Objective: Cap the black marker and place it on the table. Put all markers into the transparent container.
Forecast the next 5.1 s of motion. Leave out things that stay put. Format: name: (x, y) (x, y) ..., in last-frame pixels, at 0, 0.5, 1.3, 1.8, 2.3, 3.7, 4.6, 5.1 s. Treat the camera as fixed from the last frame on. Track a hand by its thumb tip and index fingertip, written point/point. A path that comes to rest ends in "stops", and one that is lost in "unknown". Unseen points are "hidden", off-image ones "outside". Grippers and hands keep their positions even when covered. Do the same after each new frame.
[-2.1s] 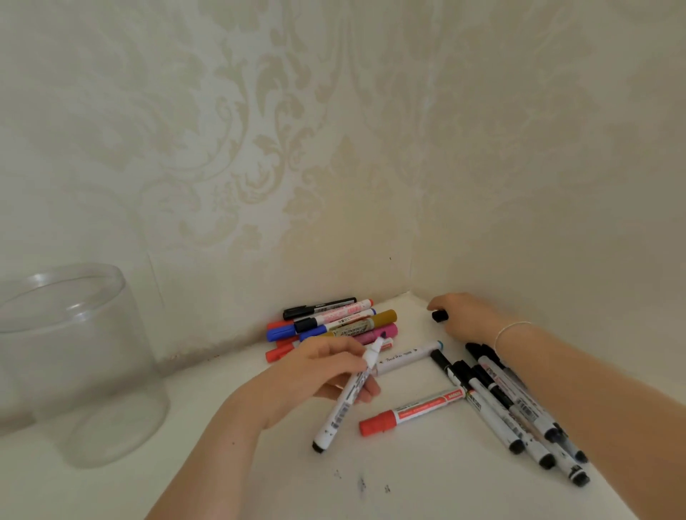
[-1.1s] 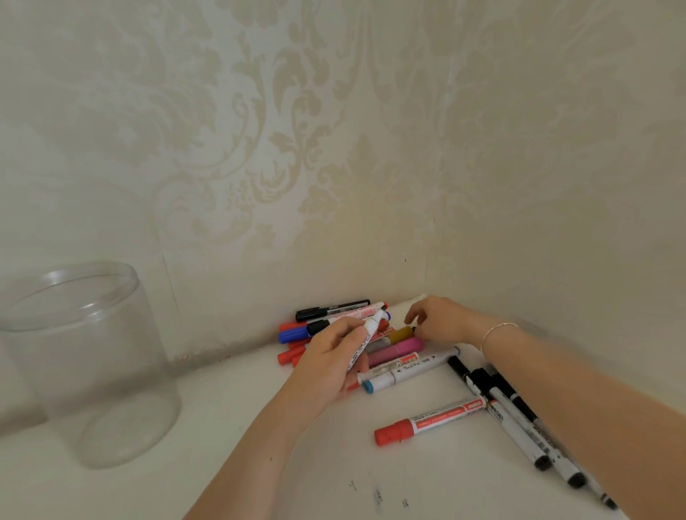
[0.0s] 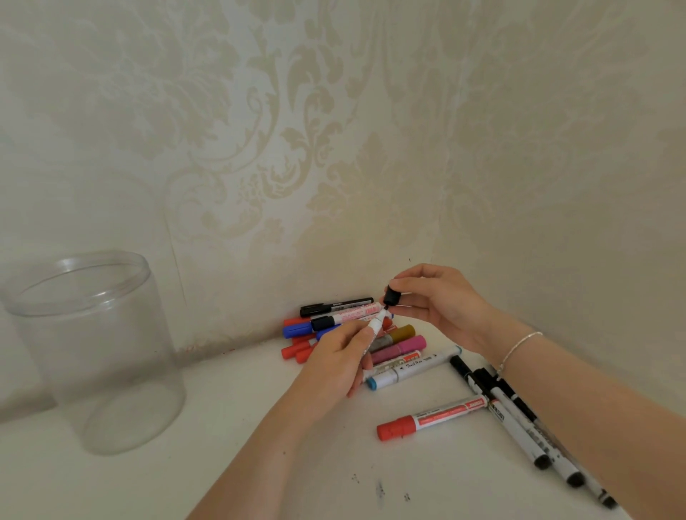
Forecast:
white marker with black tip: (364, 339) (353, 334) (398, 302) (551, 329) (555, 368) hidden hidden hidden
black marker cap: (392, 296) (367, 305) (420, 253) (518, 311) (524, 342) hidden hidden hidden
bunch of black-capped markers: (517, 401) (517, 401) (517, 401) (517, 401) (563, 397) (548, 308) (369, 276) (290, 191)
red-capped white marker: (431, 418) (431, 418) (431, 418) (431, 418) (402, 383) (397, 422) (374, 419) (374, 419)
left hand: (372, 323)/(385, 321) (359, 310)/(371, 326) (360, 310)/(380, 312) (438, 408)/(449, 396) (405, 383)/(420, 367) (511, 359)/(483, 337) (353, 293)/(367, 283) (272, 227)/(257, 201)
right hand: (390, 288)/(391, 284) (364, 292)/(372, 291) (404, 263)/(419, 245) (520, 312)/(511, 312) (504, 395)/(534, 353) (503, 307)/(519, 295) (339, 234)/(378, 214) (305, 179)/(323, 174)

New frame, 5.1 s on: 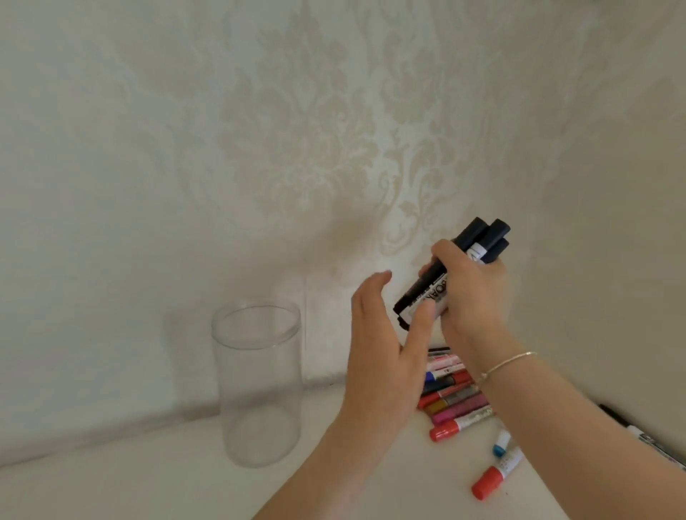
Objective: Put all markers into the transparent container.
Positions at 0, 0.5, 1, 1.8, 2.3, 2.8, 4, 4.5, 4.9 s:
transparent plastic container: (258, 383) (258, 383) (273, 394) (328, 358) (345, 359) (367, 365) (414, 362) stops
bunch of black-capped markers: (450, 273) (279, 253) (286, 303) (324, 365) (356, 362) (391, 375) (469, 386) (465, 385) (464, 384)
red-capped white marker: (504, 469) (504, 469) (504, 469) (504, 469) (504, 469) (504, 469) (537, 488) (602, 316) (481, 391)
left hand: (426, 297)/(399, 268) (302, 358)/(235, 274) (314, 349)/(254, 269) (366, 358)/(326, 277) (390, 404)/(354, 282) (403, 430)/(389, 309) (457, 419)/(419, 302) stops
right hand: (432, 250)/(447, 247) (266, 230)/(285, 220) (268, 299)/(286, 249) (373, 294)/(363, 289) (451, 380)/(426, 357) (433, 376)/(405, 355) (502, 456)/(466, 433) (522, 301)/(545, 279) (445, 344)/(438, 334)

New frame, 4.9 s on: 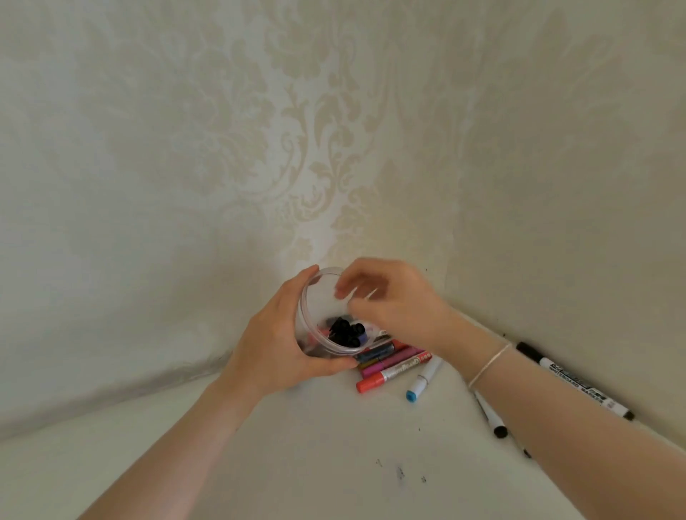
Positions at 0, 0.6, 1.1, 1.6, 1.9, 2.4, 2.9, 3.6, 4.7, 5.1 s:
transparent plastic container: (330, 319) (331, 317) (322, 321) (322, 321) (323, 319) (332, 313) (371, 311) (332, 319) (299, 317) (300, 318)
bunch of black-capped markers: (344, 333) (344, 329) (344, 334) (344, 329) (346, 331) (348, 328) (390, 331) (351, 338) (328, 319) (331, 334)
red-capped white marker: (319, 335) (321, 324) (306, 321) (304, 321) (308, 317) (316, 322) (401, 331) (326, 343) (264, 311) (264, 313)
white marker with light blue ends: (426, 376) (414, 292) (322, 294) (333, 300) (329, 319) (338, 317) (388, 320) (342, 328) (317, 312) hidden
bunch of black-capped white markers: (496, 421) (496, 421) (496, 421) (496, 421) (496, 421) (496, 421) (518, 410) (461, 209) (306, 282) (301, 294)
left hand: (358, 366)/(326, 265) (355, 363)/(321, 261) (358, 363)/(326, 259) (356, 362)/(321, 259) (360, 361)/(321, 259) (356, 353)/(318, 260) (397, 357)/(353, 251) (354, 366)/(320, 262) (335, 341)/(296, 251) (339, 342)/(302, 251)
right hand: (350, 300)/(339, 291) (412, 307)/(411, 301) (320, 312)/(307, 299) (333, 301)/(319, 297) (333, 304)/(317, 311) (492, 346)/(503, 328) (466, 391)/(499, 378) (418, 190)/(420, 208) (286, 288)/(284, 279) (286, 296)/(292, 258)

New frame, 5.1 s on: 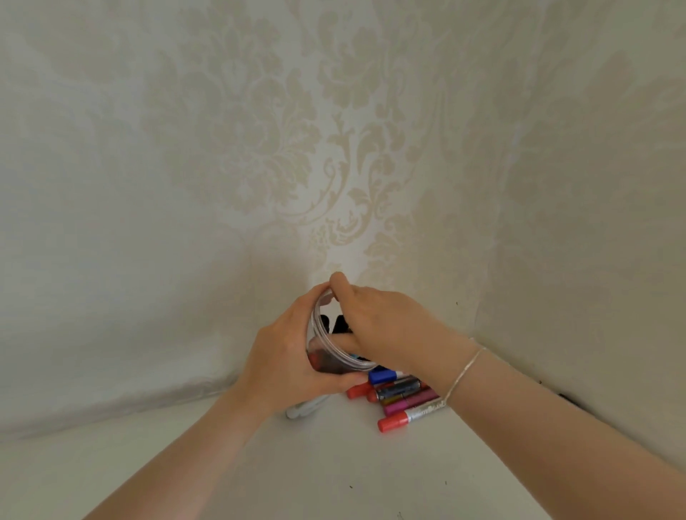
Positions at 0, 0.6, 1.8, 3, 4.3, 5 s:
transparent plastic container: (330, 348) (341, 372) (333, 361) (363, 336) (350, 355) (342, 354)
bunch of black-capped markers: (362, 368) (365, 395) hidden (377, 363) (369, 366) (365, 362)
red-capped white marker: (315, 359) (321, 386) (316, 382) (332, 368) stops
white marker with light blue ends: hidden hidden hidden (402, 354) (390, 362) (385, 357)
bunch of black-capped white markers: (337, 326) (354, 383) (344, 373) (409, 358) (385, 357) (383, 349)
long black-capped marker: (573, 405) (573, 405) (573, 405) (471, 365) (401, 271) (371, 355)
orange-red capped marker: (415, 413) (415, 413) (415, 413) (415, 413) (382, 275) (352, 346)
left hand: (370, 378)/(337, 278) (368, 416)/(353, 301) (365, 402)/(339, 292) (384, 383)/(350, 265) (380, 396)/(341, 286) (382, 383)/(339, 280)
right hand: (317, 323)/(326, 284) (313, 373)/(309, 376) (325, 342)/(297, 343) (442, 359)/(428, 350) (367, 253)/(379, 248) (345, 276)/(353, 285)

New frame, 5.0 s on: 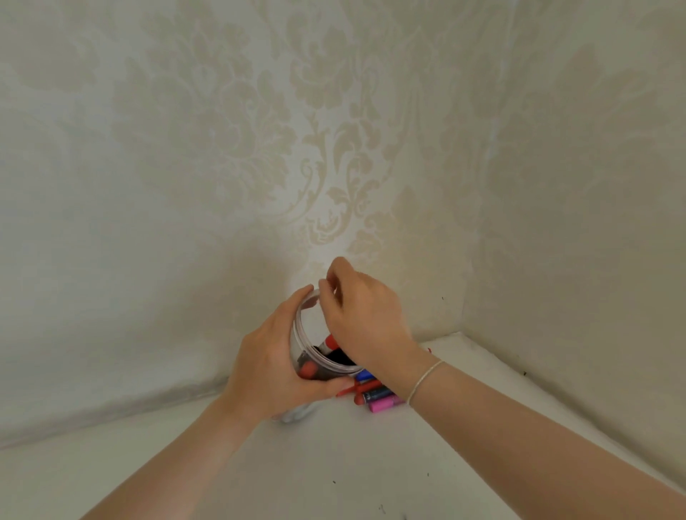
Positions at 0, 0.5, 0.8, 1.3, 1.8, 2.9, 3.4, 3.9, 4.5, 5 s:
transparent plastic container: (319, 352) (323, 349) (326, 345) (332, 352) (333, 347) (331, 347) (330, 345) stops
bunch of black-capped white markers: (340, 345) (341, 340) (344, 338) (350, 344) (350, 341) hidden (349, 335) stops
pink and dark red marker pair: (384, 399) (384, 399) (384, 399) (413, 407) (379, 304) (329, 314) (324, 318) (331, 320) stops
bunch of blue, gold, black and red markers: (368, 381) (368, 381) (368, 381) (368, 381) (368, 381) (368, 381) (368, 381) (398, 375) (404, 391) (434, 390)
right hand: (322, 275)/(331, 284) (401, 288)/(399, 292) (428, 385)/(405, 373) (427, 400)/(407, 381) (402, 308)/(400, 317) (327, 322)/(328, 310) (369, 279)/(348, 276) (423, 383)/(398, 346) (401, 390)/(392, 367) (423, 390)/(403, 363)

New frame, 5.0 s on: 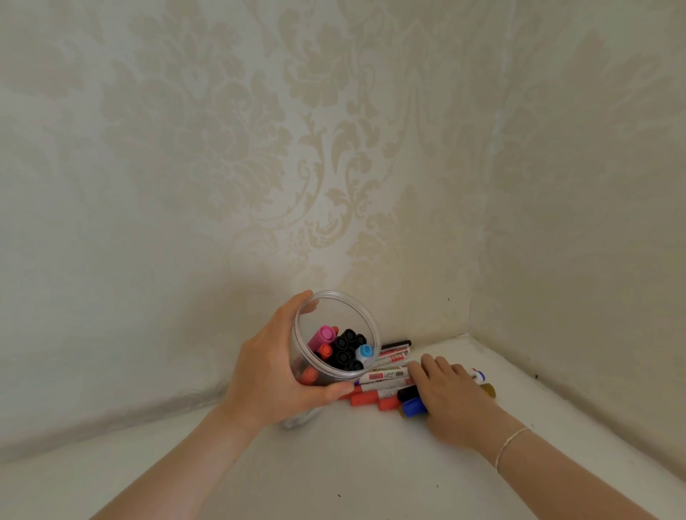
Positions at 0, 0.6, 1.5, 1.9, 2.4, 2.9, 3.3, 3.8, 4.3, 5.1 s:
red-capped white marker: (309, 375) (315, 377) (314, 376) (317, 377) (315, 375) (317, 376) (319, 376) (319, 376) (325, 378) (318, 369)
orange-red capped marker: (325, 351) (331, 353) (329, 353) (333, 354) (332, 352) (333, 352) (334, 352) (335, 352) (340, 353) hidden
bunch of blue, gold, black and red markers: (442, 396) (457, 384) (489, 408) (467, 411) (466, 399) (480, 401) (456, 403) (438, 259) (362, 286) (316, 333)
left hand: (353, 384)/(313, 287) (359, 390)/(322, 291) (359, 391)/(323, 291) (362, 391)/(326, 289) (362, 387)/(324, 289) (363, 390)/(327, 289) (366, 395)/(328, 289) (366, 394)/(330, 289) (377, 391)/(339, 294) (358, 377)/(329, 294)
right hand: (430, 396)/(409, 367) (467, 412)/(453, 374) (480, 374)/(482, 373) (450, 378)/(481, 357) (444, 367)/(457, 369) (472, 398)/(448, 403) (429, 417)/(425, 401) (427, 226)/(438, 226) (344, 258)/(355, 266) (302, 293)/(316, 315)

